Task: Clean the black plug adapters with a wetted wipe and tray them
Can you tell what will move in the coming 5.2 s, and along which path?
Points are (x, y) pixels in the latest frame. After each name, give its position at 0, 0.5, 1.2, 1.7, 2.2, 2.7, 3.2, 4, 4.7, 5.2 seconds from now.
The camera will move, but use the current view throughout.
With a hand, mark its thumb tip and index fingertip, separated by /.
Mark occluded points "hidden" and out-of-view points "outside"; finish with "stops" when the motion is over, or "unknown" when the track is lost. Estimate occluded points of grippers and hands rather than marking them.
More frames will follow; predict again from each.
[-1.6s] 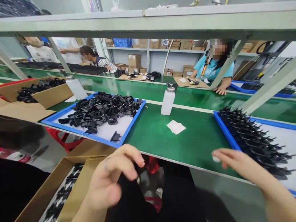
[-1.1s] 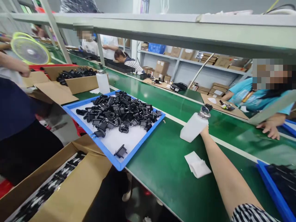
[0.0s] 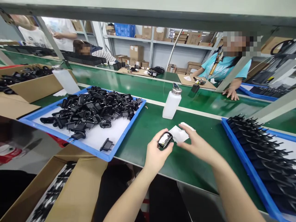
white folded wipe: (179, 134) (179, 134) (154, 143) (180, 136) stops
black adapter body: (165, 141) (160, 145) (160, 144) (159, 144) (159, 144) (160, 144) (161, 143) (164, 149) (163, 147) (168, 149)
black two-pin plug cap: (107, 146) (107, 146) (107, 146) (107, 146) (109, 143) (165, 145) (167, 136) (165, 144) (164, 143) (168, 145)
left hand: (172, 143)/(168, 130) (162, 148)/(162, 139) (160, 147)/(160, 140) (155, 151)/(150, 139) (107, 140)/(108, 138) (164, 136)/(166, 139) (157, 144)/(156, 137) (170, 151)/(163, 139) (169, 151)/(163, 138) (169, 153)/(166, 140)
right hand: (176, 141)/(175, 125) (182, 133)/(186, 134) (162, 144)/(156, 134) (181, 132)/(187, 125) (183, 133)/(184, 124) (165, 145)/(163, 141) (166, 134)/(169, 135) (165, 142)/(171, 144) (164, 142)/(167, 143) (164, 145)/(168, 147)

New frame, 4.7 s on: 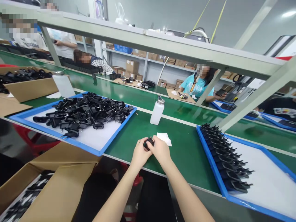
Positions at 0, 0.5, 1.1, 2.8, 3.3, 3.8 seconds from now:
black adapter body: (148, 146) (151, 146) (149, 149) hidden hidden (168, 180)
black two-pin plug cap: (149, 142) (152, 144) (151, 147) hidden hidden (176, 174)
left hand: (152, 149)/(149, 138) (152, 150)/(150, 140) (150, 155)/(148, 144) unknown
right hand: (149, 141)/(151, 143) (148, 143)/(152, 145) (152, 149)/(149, 147) unknown

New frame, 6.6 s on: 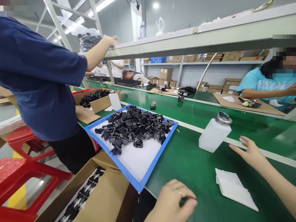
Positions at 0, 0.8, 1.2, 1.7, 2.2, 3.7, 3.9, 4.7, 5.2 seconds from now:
white folded wipe: (235, 188) (235, 188) (235, 188) (235, 188) (239, 192) (202, 201) (229, 196) (246, 221) outside
black adapter body: (153, 107) (153, 107) (145, 104) (192, 187) (194, 190) (187, 189) (193, 187) (194, 189) (194, 189)
right hand: (230, 138)/(239, 133) (165, 112)/(166, 106) (163, 108)/(164, 104) (201, 196)/(192, 172) (227, 182)/(230, 181) (214, 208)/(199, 182) (227, 189)/(224, 168) (238, 195)/(237, 175) (234, 202)/(235, 178)

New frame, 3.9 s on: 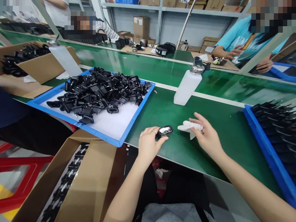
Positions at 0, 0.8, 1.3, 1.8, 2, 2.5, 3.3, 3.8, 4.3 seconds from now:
white folded wipe: (191, 128) (196, 138) (198, 140) stops
black two-pin plug cap: (112, 109) (112, 109) (112, 109) (179, 133) (185, 147) (165, 128) stops
left hand: (166, 136)/(162, 130) (159, 139)/(154, 123) (115, 113)/(113, 105) (178, 144)/(181, 140) (185, 156)/(189, 151) (163, 138)/(158, 127) (165, 134)/(162, 126) (164, 135)/(161, 129) (163, 135)/(160, 133)
right hand: (190, 127)/(190, 113) (197, 128)/(198, 116) (193, 133)/(197, 119) (195, 145)/(182, 138) (186, 153)/(182, 150) (171, 129)/(166, 126) (170, 131)/(164, 126) (170, 133)/(167, 129) (169, 133)/(169, 130)

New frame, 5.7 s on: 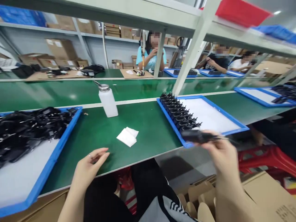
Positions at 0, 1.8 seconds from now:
left hand: (110, 156)/(108, 152) (113, 131)/(111, 132)
right hand: (195, 142)/(196, 134) (139, 126)/(137, 114)

